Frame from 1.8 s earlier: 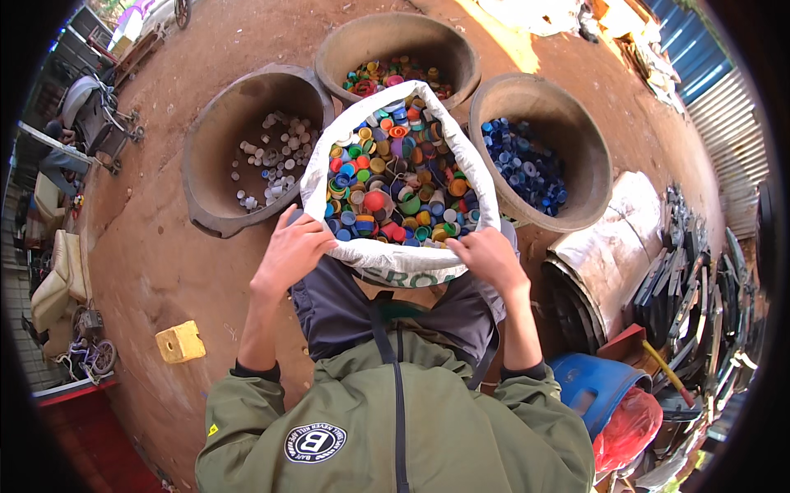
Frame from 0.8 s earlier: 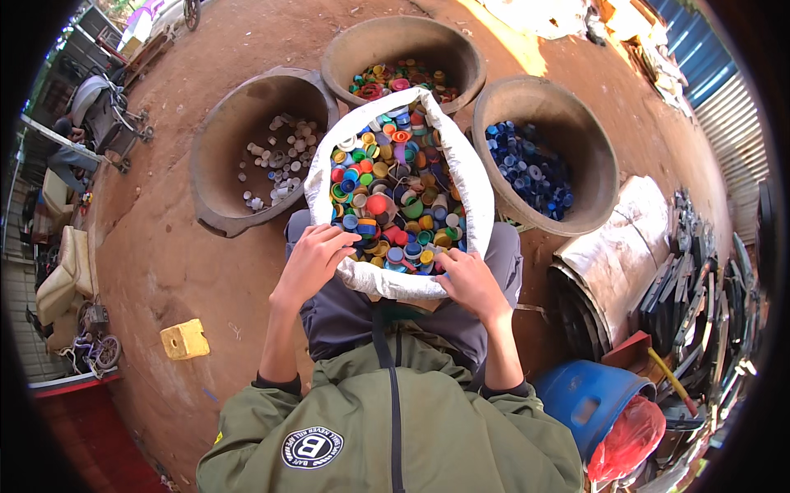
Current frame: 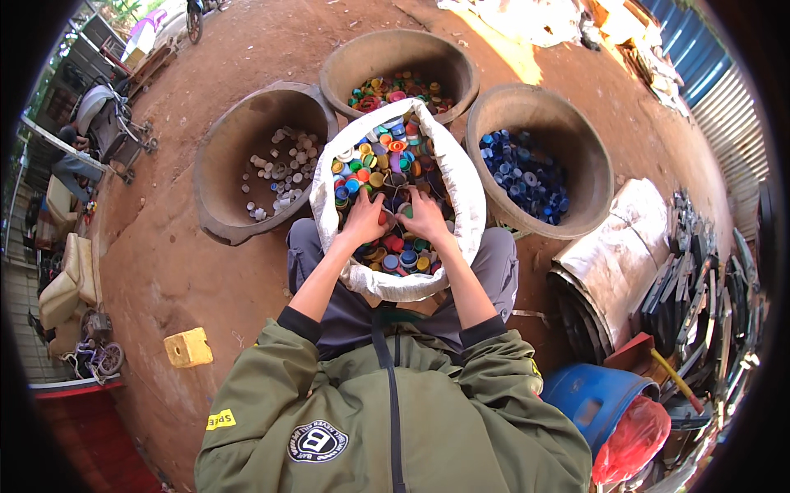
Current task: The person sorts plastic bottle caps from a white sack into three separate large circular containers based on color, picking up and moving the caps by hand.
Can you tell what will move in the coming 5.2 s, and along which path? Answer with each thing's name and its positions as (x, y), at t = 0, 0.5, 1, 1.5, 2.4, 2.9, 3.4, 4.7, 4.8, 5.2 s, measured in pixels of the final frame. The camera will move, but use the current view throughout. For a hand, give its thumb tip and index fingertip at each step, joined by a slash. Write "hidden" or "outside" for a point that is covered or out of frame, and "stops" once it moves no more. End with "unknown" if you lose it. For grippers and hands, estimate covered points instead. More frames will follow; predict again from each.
large white round lid: hidden (382, 219) (381, 227) (381, 225) (380, 201) (390, 198) (377, 157) hidden hidden hidden
round red cap: hidden hidden hidden hidden (358, 216) (365, 209) (363, 223) (391, 167) (398, 120) hidden
blue bottle cap: hidden hidden hidden hidden hidden hidden (373, 213) (373, 197) (374, 194) (379, 190)
left hand: (386, 227)/(381, 193) (378, 223)/(380, 195) (380, 217)/(378, 203) (382, 237)/(383, 213) (360, 191)/(373, 190) (366, 186)/(379, 190) (367, 205)/(375, 201) (370, 191)/(379, 185) stops
right hand: (400, 217)/(410, 190) (400, 225)/(404, 211) (404, 211)/(411, 201) (389, 211)/(392, 203) (417, 194)/(413, 183) (407, 198)/(405, 205) (389, 161)/(385, 163) (396, 167)/(392, 167) (403, 121)/(397, 129) (403, 151)/(393, 157)

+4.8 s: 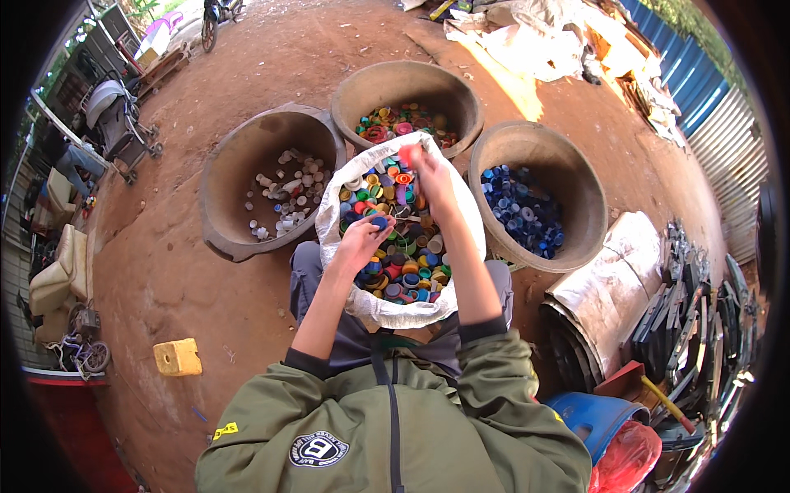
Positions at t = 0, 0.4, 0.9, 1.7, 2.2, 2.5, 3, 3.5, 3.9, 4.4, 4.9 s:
small white cap: hidden (407, 199) (403, 219) (388, 215) (394, 228) hidden hidden hidden hidden hidden hidden
blue bottle cap: (379, 223) (385, 219) (384, 212) (423, 224) hidden hidden hidden hidden hidden hidden hidden
left hand: (377, 226)/(385, 215) (380, 221)/(387, 211) (374, 211)/(384, 210) (397, 219)/(394, 200) (385, 230)/(390, 215) (376, 227)/(384, 225) (385, 243)/(387, 233) (384, 254)/(396, 233) (394, 242)/(395, 229) (386, 221)/(392, 223) (388, 229)/(391, 227)
right hand: (412, 155)/(406, 162) (411, 184)/(400, 189) (403, 229)/(407, 209) (438, 208)/(424, 203) (411, 226)/(409, 211) (385, 196)/(395, 194) (417, 224)/(414, 217) (407, 257)/(410, 239) (408, 250)/(412, 243) (407, 247)/(421, 224) (405, 248)/(414, 222)

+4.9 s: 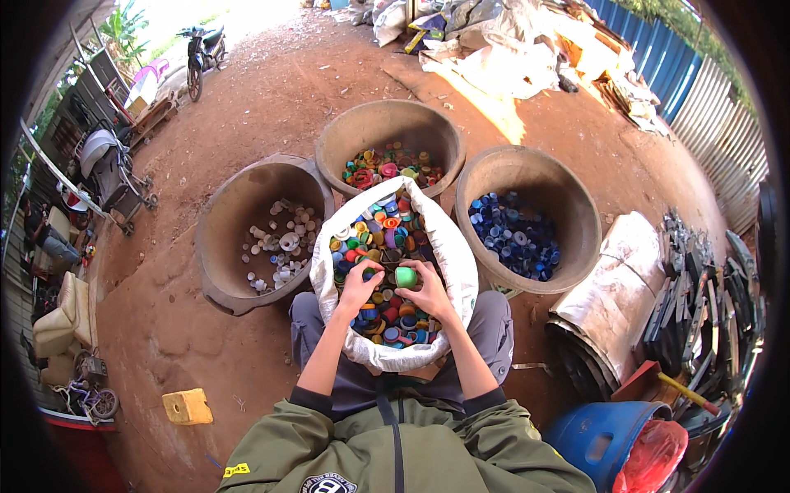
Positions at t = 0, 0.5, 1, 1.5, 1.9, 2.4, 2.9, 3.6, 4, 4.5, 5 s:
large green cap: (406, 277) (402, 272) (407, 272) (412, 272) (407, 275) (392, 275) (396, 264) (402, 248) (395, 243) (394, 232) (403, 167)
small green cap: (369, 274) (383, 281) (382, 278) (380, 281) (385, 282) (376, 279) (376, 282) (376, 270) (379, 258) (382, 240) (393, 182)
left hand: (381, 274)/(384, 272) (374, 267)/(389, 269) (375, 266)/(390, 266) (379, 272)/(389, 266) (401, 282)/(402, 271) (398, 281)/(394, 269) (366, 264)/(376, 268) (377, 269)/(383, 259) (378, 254)/(381, 250) (385, 243)/(381, 230) (375, 273)/(369, 253)
right hand: (399, 292)/(405, 264) (409, 273)/(405, 263) (412, 279)/(407, 259) (409, 275)/(412, 259) (409, 273)/(416, 265) (399, 283)/(398, 270) (351, 236)/(349, 226) (402, 263)/(399, 258) (391, 259)/(391, 252) (383, 254)/(393, 243) (395, 190)/(401, 180)

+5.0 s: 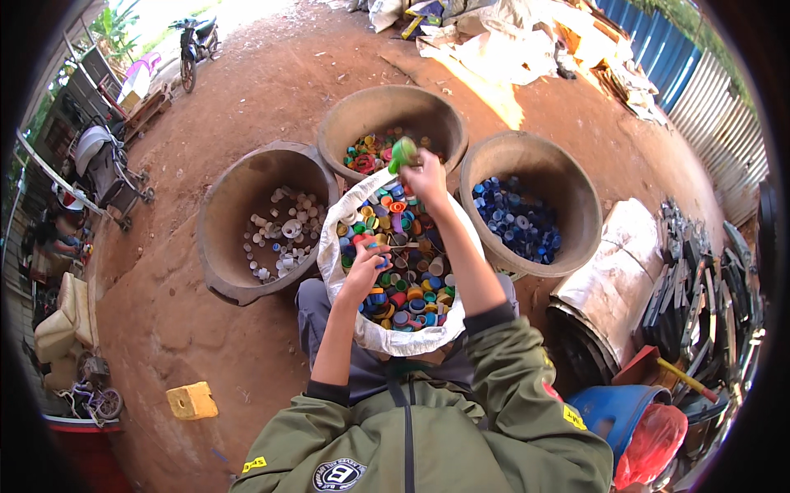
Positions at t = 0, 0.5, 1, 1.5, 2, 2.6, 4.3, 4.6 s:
large pinkish-red cap: hidden hidden hidden hidden (395, 300) (394, 282) (403, 263) (393, 279)
dark blue cap: hidden hidden hidden hidden hidden (388, 255) hidden (411, 254)
left hand: (378, 258)/(371, 239) (380, 249)/(381, 250) (381, 256)/(380, 253) (400, 292)/(393, 264) (411, 283)/(409, 267) (383, 239)/(388, 237) (397, 259)/(400, 256) (394, 254)/(396, 259)
right hand: (396, 175)/(402, 164) (398, 261)/(394, 243) (468, 217)/(463, 208) (408, 282)/(421, 261) (402, 270)/(410, 266) (417, 242)/(401, 240) (417, 242)/(407, 250) (426, 239)/(408, 242)

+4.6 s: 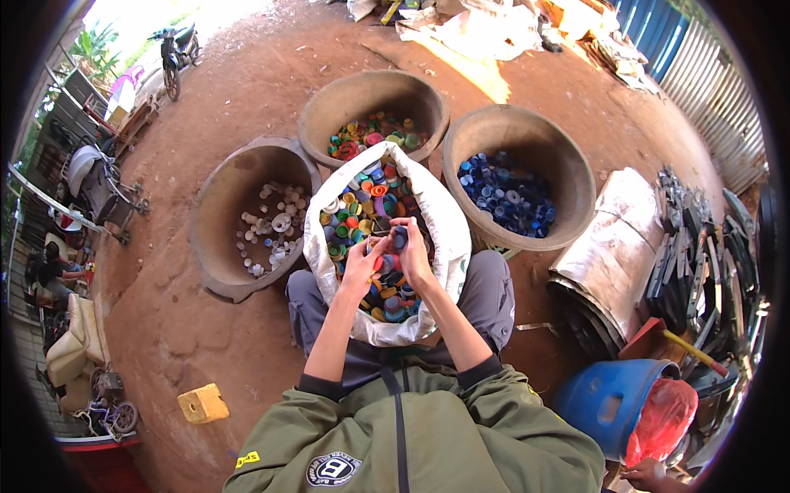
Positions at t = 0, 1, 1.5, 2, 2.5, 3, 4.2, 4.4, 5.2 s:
large pinkish-red cap: (381, 263) (376, 251) (374, 245) (382, 237) (397, 230) (398, 240) (378, 124) (373, 137) (373, 137)
light blue cap: hidden (396, 237) (464, 184) hidden hidden hidden hidden hidden hidden
left hand: (381, 237)/(384, 242) (401, 267)/(397, 259) (376, 247)/(378, 240) (372, 238)/(375, 235) (373, 243)/(379, 236) (384, 241)/(389, 244) (355, 232)/(370, 233) (357, 234)/(372, 234) (373, 233)/(383, 242)
right hand: (413, 220)/(395, 225) (400, 231)/(392, 226) (474, 185)/(452, 184) (393, 242)/(391, 217) (387, 245)/(397, 216) (386, 258)/(389, 233) (382, 123)/(389, 126) (400, 137)/(401, 131) (387, 246)/(387, 227)

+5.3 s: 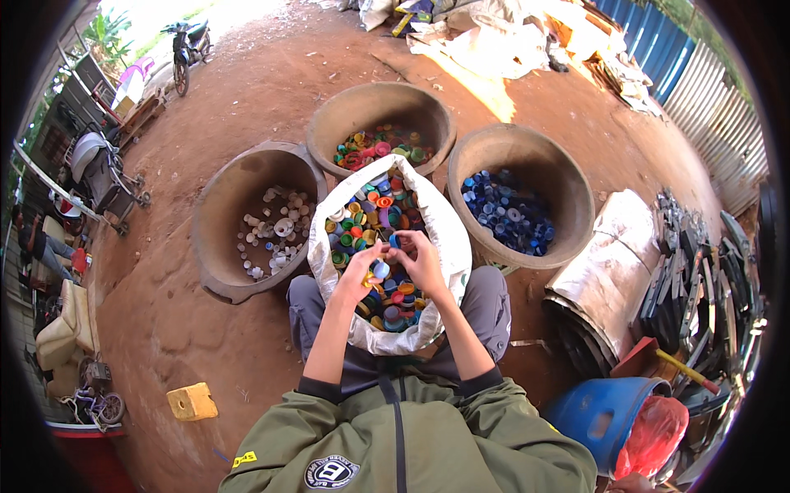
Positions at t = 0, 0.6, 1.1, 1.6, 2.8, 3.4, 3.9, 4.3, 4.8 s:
pale blue cap: (380, 269) (379, 269) (374, 266) (378, 245) hidden hidden hidden hidden hidden
yellow bottle cap: (368, 280) (368, 278) (361, 275) (357, 268) hidden hidden hidden hidden hidden
small green cap: hidden hidden hidden hidden hidden hidden (356, 265) (361, 266) (391, 254)
small white cap: hidden hidden hidden hidden (369, 239) (364, 249) (361, 255) (368, 250) hidden
left hand: (376, 243)/(390, 249) (376, 242)/(386, 249) (365, 244)/(377, 246) (362, 241)/(368, 237) (380, 251)/(387, 230) (372, 248)/(366, 238) (360, 240)/(365, 239) (355, 230)/(374, 235) (330, 230)/(332, 219)
right hand: (395, 251)/(399, 234) (394, 251)/(391, 237) (400, 207)/(400, 206) (382, 223)/(378, 213) (389, 248)/(381, 248) (401, 246)/(408, 250) (482, 207)/(444, 202) (376, 268)/(374, 247) (390, 255)/(391, 250)

